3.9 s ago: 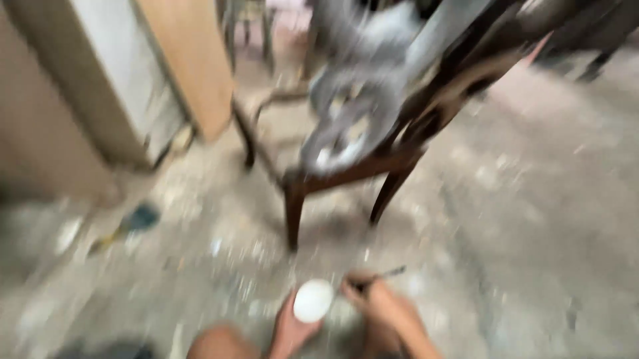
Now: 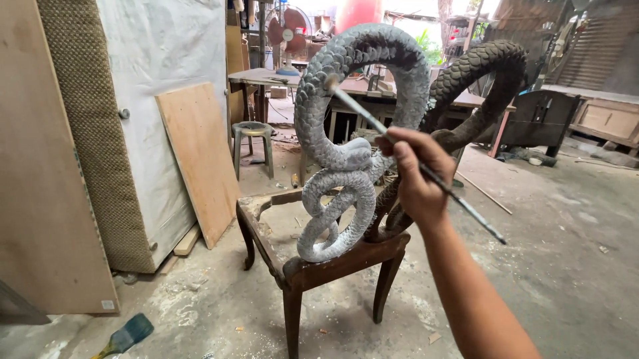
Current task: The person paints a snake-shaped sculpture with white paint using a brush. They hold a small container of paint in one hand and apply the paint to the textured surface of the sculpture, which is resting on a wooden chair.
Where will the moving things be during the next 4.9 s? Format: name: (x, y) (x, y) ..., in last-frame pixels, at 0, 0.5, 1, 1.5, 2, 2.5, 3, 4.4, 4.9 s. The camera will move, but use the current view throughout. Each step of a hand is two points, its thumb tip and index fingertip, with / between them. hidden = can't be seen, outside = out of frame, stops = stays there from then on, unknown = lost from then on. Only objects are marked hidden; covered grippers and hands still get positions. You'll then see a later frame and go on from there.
long thin paintbrush: (416, 163) (411, 172) (394, 191) (432, 200) (451, 166) (442, 156) (423, 192) (436, 178) (384, 332)
right hand: (398, 144)/(384, 131) (389, 147)/(380, 135) (375, 172)/(364, 163) (396, 164)/(405, 158) (418, 136)/(401, 154) (408, 125)/(410, 132) (385, 143)/(375, 133) (383, 129)/(372, 123) (342, 346)/(347, 354)

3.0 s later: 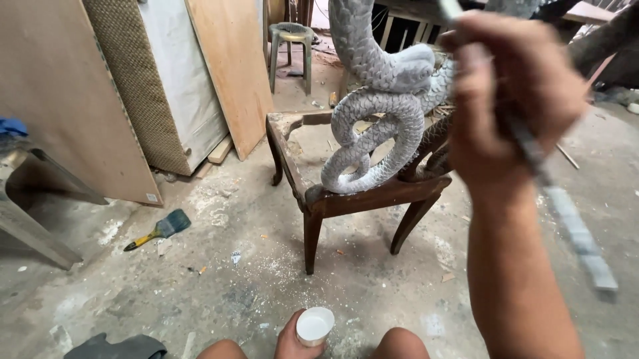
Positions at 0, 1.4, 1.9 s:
long thin paintbrush: (514, 130) (545, 110) (403, 272)
right hand: (475, 42)/(461, 23) (480, 14)/(462, 4) (358, 276)/(361, 284)

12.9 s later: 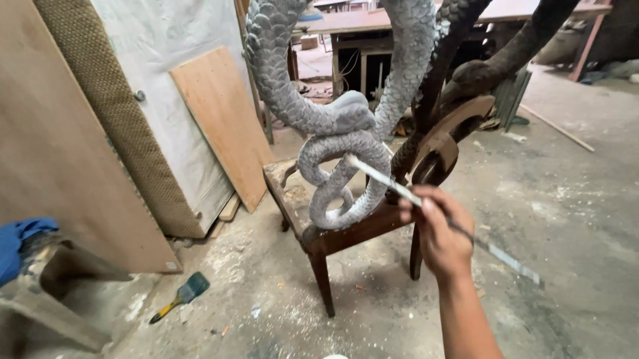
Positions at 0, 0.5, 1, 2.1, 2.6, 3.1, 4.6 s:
long thin paintbrush: (442, 217) (476, 283) outside hidden (577, 72) (521, 83) (556, 79)
small cup of white paint: hidden hidden outside (323, 157) (230, 130) (61, 291) (179, 306)
right hand: (428, 202)/(415, 192) (469, 275)/(460, 273) (548, 293)/(529, 308) unknown

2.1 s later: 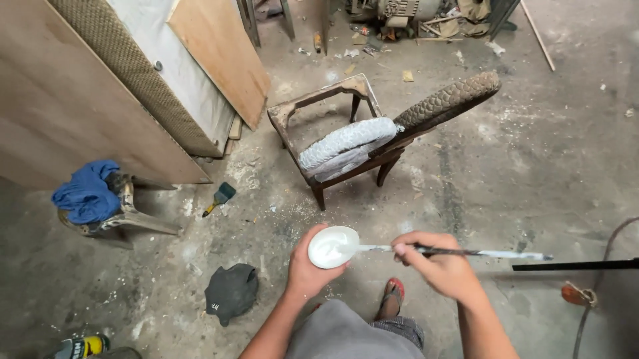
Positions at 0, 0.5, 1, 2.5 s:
long thin paintbrush: (449, 251) (416, 196) (390, 212) (404, 205)
small cup of white paint: (332, 247) (310, 240) (270, 269) (295, 267)
left hand: (347, 263)/(327, 227) (331, 251)/(302, 223) (293, 281)/(261, 254) (316, 282)/(288, 252)
right hand: (397, 248)/(394, 253) (409, 188)/(398, 180) (382, 201)/(377, 191) (398, 196)/(398, 183)

